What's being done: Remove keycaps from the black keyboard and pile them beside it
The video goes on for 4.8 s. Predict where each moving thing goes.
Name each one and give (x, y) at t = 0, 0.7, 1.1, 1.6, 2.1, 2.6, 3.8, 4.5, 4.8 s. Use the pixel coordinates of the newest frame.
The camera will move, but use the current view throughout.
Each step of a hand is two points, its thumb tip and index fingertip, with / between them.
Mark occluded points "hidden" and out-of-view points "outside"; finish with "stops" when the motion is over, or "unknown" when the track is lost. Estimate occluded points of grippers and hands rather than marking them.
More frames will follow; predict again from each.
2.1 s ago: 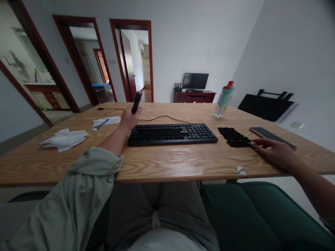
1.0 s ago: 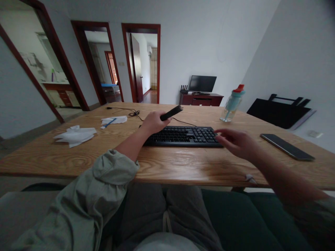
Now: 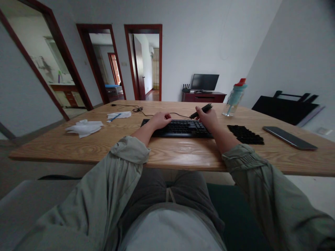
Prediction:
left hand: (171, 120)/(171, 121) (171, 120)/(170, 121) (171, 120)/(171, 121) (171, 120)/(171, 121) (171, 120)/(171, 121) (171, 120)/(171, 121) (172, 121)/(172, 122) (183, 123)/(184, 121) (185, 122)/(184, 123)
right hand: (196, 107)/(197, 117) (195, 107)/(194, 110) (195, 107)/(192, 110) (194, 109)/(193, 111) (192, 113)/(194, 111) (193, 115)/(195, 111) (188, 112)/(193, 111) (193, 112)/(196, 111) (192, 114)/(193, 113)

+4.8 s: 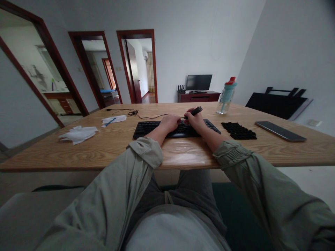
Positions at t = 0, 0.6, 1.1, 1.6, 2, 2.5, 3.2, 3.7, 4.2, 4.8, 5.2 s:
black keycap puller tool: (193, 113) (193, 116) (193, 114) (195, 115) (192, 114) (191, 115) (190, 117) (192, 116) (196, 113) (199, 112) (183, 115)
right hand: (186, 114)/(187, 113) (186, 117)/(186, 116) (186, 115)/(186, 115) (187, 116)/(186, 117) (183, 115)/(184, 118) (182, 116)/(183, 117) (182, 118)/(183, 119) (183, 117)/(183, 118) (187, 114)/(187, 114) (188, 112)/(189, 113) (185, 118)/(179, 109)

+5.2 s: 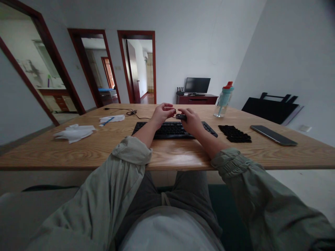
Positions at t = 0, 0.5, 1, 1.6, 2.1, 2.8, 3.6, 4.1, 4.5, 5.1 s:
black keycap puller tool: (181, 116) (183, 118) (183, 119) (182, 119) (182, 117) (188, 115) (250, 131) (251, 130) (226, 120) (191, 106)
black keycap: (175, 112) (178, 114) (177, 115) hidden hidden hidden (253, 140) stops
left hand: (175, 111)/(172, 107) (178, 113)/(175, 110) (179, 114)/(176, 114) (178, 118)/(177, 118) (178, 113)/(177, 116) (182, 119)/(181, 121) (179, 120)/(179, 122) (179, 121)/(179, 123) (178, 120)/(177, 122) (176, 121)/(177, 121)
right hand: (183, 120)/(178, 111) (181, 120)/(177, 114) (180, 120)/(178, 116) (180, 120)/(178, 118) (181, 120)/(178, 116) (186, 120)/(188, 120) (246, 127)/(259, 126) (255, 142)/(257, 139) unknown

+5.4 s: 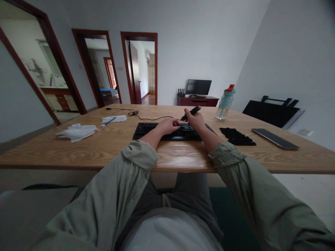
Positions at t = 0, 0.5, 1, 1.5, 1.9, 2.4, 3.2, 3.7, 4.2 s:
left hand: (179, 128)/(179, 126) (178, 126)/(177, 125) (179, 127)/(179, 123) (178, 127)/(179, 124) (179, 128)/(179, 122) (176, 126)/(180, 124) (179, 127)/(181, 125) (177, 124)/(178, 120) (176, 122)/(177, 118)

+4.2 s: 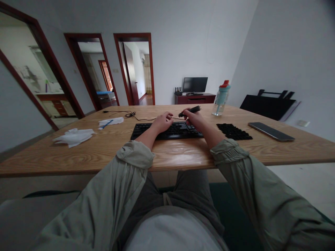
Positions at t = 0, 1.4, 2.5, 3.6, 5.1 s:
black keycap puller tool: (189, 112) (190, 113) (189, 113) (190, 118) (188, 118)
left hand: (172, 120)/(173, 117) (173, 123)/(176, 122) stops
right hand: (184, 113)/(183, 114) (184, 115)/(186, 118) (185, 115)/(185, 117) (184, 119)/(184, 121) (180, 114)/(182, 115)

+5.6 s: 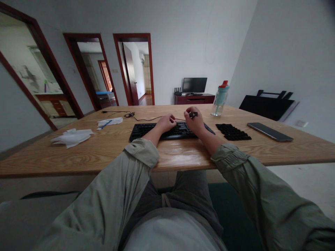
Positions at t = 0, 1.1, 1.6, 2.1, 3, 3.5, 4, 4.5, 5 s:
black keycap puller tool: (193, 114) (229, 108) (248, 120) (269, 133) (242, 140) (229, 90) (182, 108) (181, 110) (181, 112)
left hand: (175, 123)/(175, 120) (145, 113)/(144, 112) (129, 123)/(130, 122) (131, 123)/(130, 123) (132, 122)/(132, 122) (148, 122)/(148, 123) (154, 122)/(154, 120) (175, 123)/(171, 114) (164, 120)/(164, 119)
right hand: (185, 113)/(184, 114) (224, 114)/(227, 112) unknown

